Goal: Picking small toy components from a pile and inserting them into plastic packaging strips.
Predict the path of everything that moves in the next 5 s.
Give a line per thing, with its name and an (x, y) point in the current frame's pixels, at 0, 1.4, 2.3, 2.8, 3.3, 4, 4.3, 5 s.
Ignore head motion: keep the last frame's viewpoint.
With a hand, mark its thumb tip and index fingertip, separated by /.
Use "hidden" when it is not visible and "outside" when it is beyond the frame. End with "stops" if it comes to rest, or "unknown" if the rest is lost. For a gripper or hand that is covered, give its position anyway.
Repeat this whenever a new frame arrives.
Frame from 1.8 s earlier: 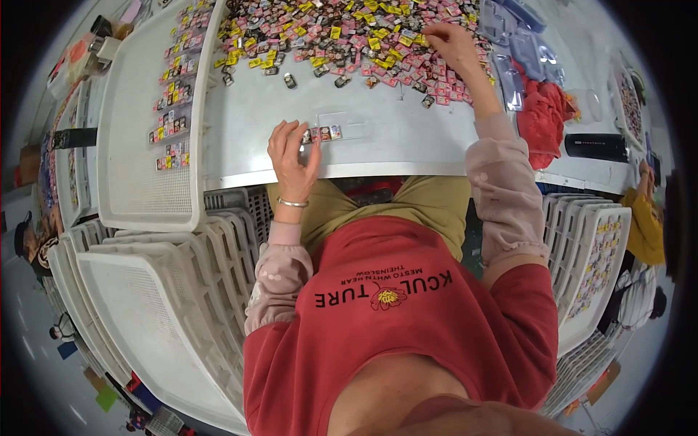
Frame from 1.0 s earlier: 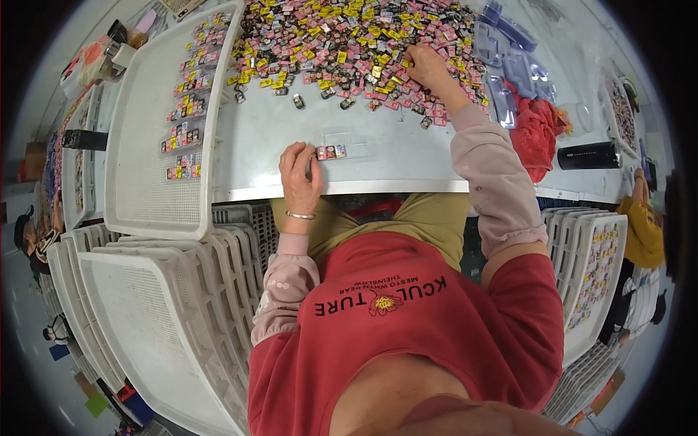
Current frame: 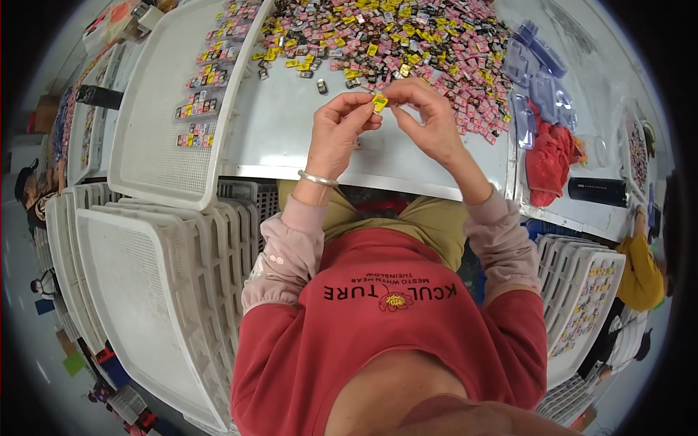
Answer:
yellow toy piece: (380, 102) (360, 142) stops
black toy piece: (445, 129) (445, 129) (433, 125) (431, 126) (375, 136) (372, 137) stops
left hand: (368, 104)/(374, 98) (356, 164)/(361, 143) (349, 153)/(341, 130) (336, 148)/(337, 134) (360, 160)/(366, 145) (364, 158)/(372, 140) (362, 158)/(371, 143) (351, 117)/(353, 109)
right hand: (392, 110)/(385, 98) (368, 147)/(366, 143) (433, 131)/(438, 121) (430, 132)/(435, 121) (376, 140)/(376, 131) (429, 109)/(426, 102) (428, 103)/(431, 98) (373, 121)/(370, 119)

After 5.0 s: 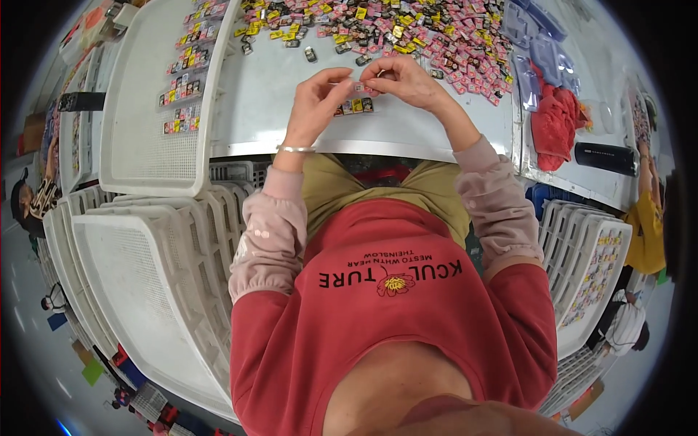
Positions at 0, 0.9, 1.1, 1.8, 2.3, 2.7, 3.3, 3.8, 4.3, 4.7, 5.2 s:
pink toy piece: (359, 86) (356, 77) (358, 75) (368, 79) (379, 95) (377, 105) (376, 104) (382, 98) (376, 105) stops
left hand: (344, 81)/(345, 74) (340, 78)/(346, 75) (340, 78)/(345, 74) (353, 77)/(354, 70) (365, 129)/(369, 105) stops
right hand: (368, 84)/(364, 82) (368, 71)/(361, 65) (372, 69)/(363, 65) (379, 84)/(379, 82) (380, 94)/(382, 92) (382, 106)/(386, 102) (381, 111)/(378, 95) (385, 99)/(384, 93) (379, 102)/(377, 97) (380, 100)/(377, 96) (395, 116)/(375, 99)

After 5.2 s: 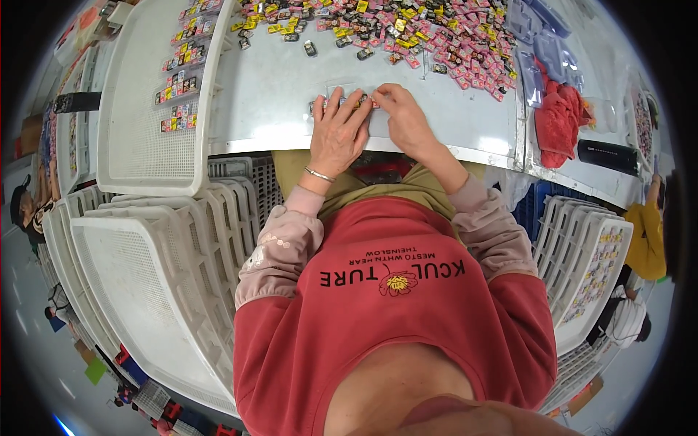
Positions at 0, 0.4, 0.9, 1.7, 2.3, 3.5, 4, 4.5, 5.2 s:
clear plastic packaging strip: (346, 100) (345, 101) (344, 100) (366, 101) (377, 96) (373, 97) (372, 95) (368, 99) (373, 94)
yellow toy piece: (361, 101) (361, 101) (354, 101) (374, 103) (386, 98) stops
black toy piece: hidden hidden (364, 99) (383, 104) (396, 99) stops
pink toy piece: (374, 102) (372, 101) (374, 99) (394, 107) (406, 100) (402, 96) stops
yellow toy piece: hidden hidden hidden hidden (400, 24) (358, 71) (360, 85) (363, 94) (359, 81)
left hand: (363, 123)/(370, 100) (344, 116)/(350, 95) (330, 120)/(312, 82) (361, 115)/(362, 93) (376, 119)/(377, 94) (339, 108)/(342, 99) (353, 117)/(359, 101) (354, 116)/(361, 102) (362, 107)/(355, 83)
right hand: (396, 111)/(376, 94) (402, 116)/(382, 96) (375, 112)/(367, 74) (391, 119)/(387, 100) (399, 28)/(396, 18) (366, 70)/(355, 64) (361, 78)/(353, 71) (362, 87)/(361, 86) (415, 44)/(408, 36)

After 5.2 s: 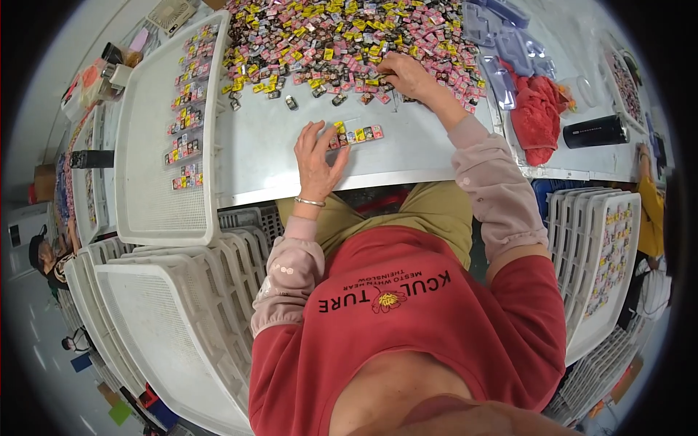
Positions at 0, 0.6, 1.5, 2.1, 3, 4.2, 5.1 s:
yellow toy piece: hidden hidden (349, 124) (365, 132) (341, 124) hidden hidden
white and blue toy piece: hidden hidden hidden hidden (420, 91) (353, 100) (343, 111)
left hand: (346, 149)/(335, 128) (330, 142)/(325, 128) (350, 154)/(346, 134) (366, 154)/(357, 123) (339, 155)/(330, 137) (342, 105)/(341, 98) (329, 108)/(333, 101)
right hand: (386, 78)/(378, 72) (376, 91)/(366, 90) (350, 121)/(346, 119) (383, 136)/(375, 130) (422, 92)/(421, 85) (360, 94)/(348, 83) (350, 106)/(342, 100)

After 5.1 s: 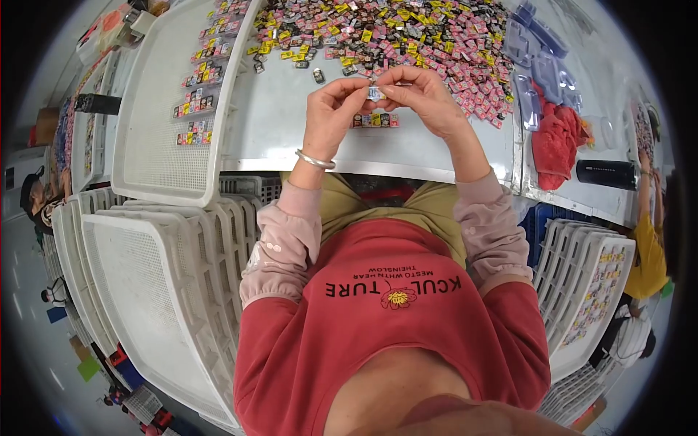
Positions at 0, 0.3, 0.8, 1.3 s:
right hand: (384, 90)/(377, 83) (386, 101)/(379, 92) (382, 108)/(372, 86) (383, 101)/(377, 89)

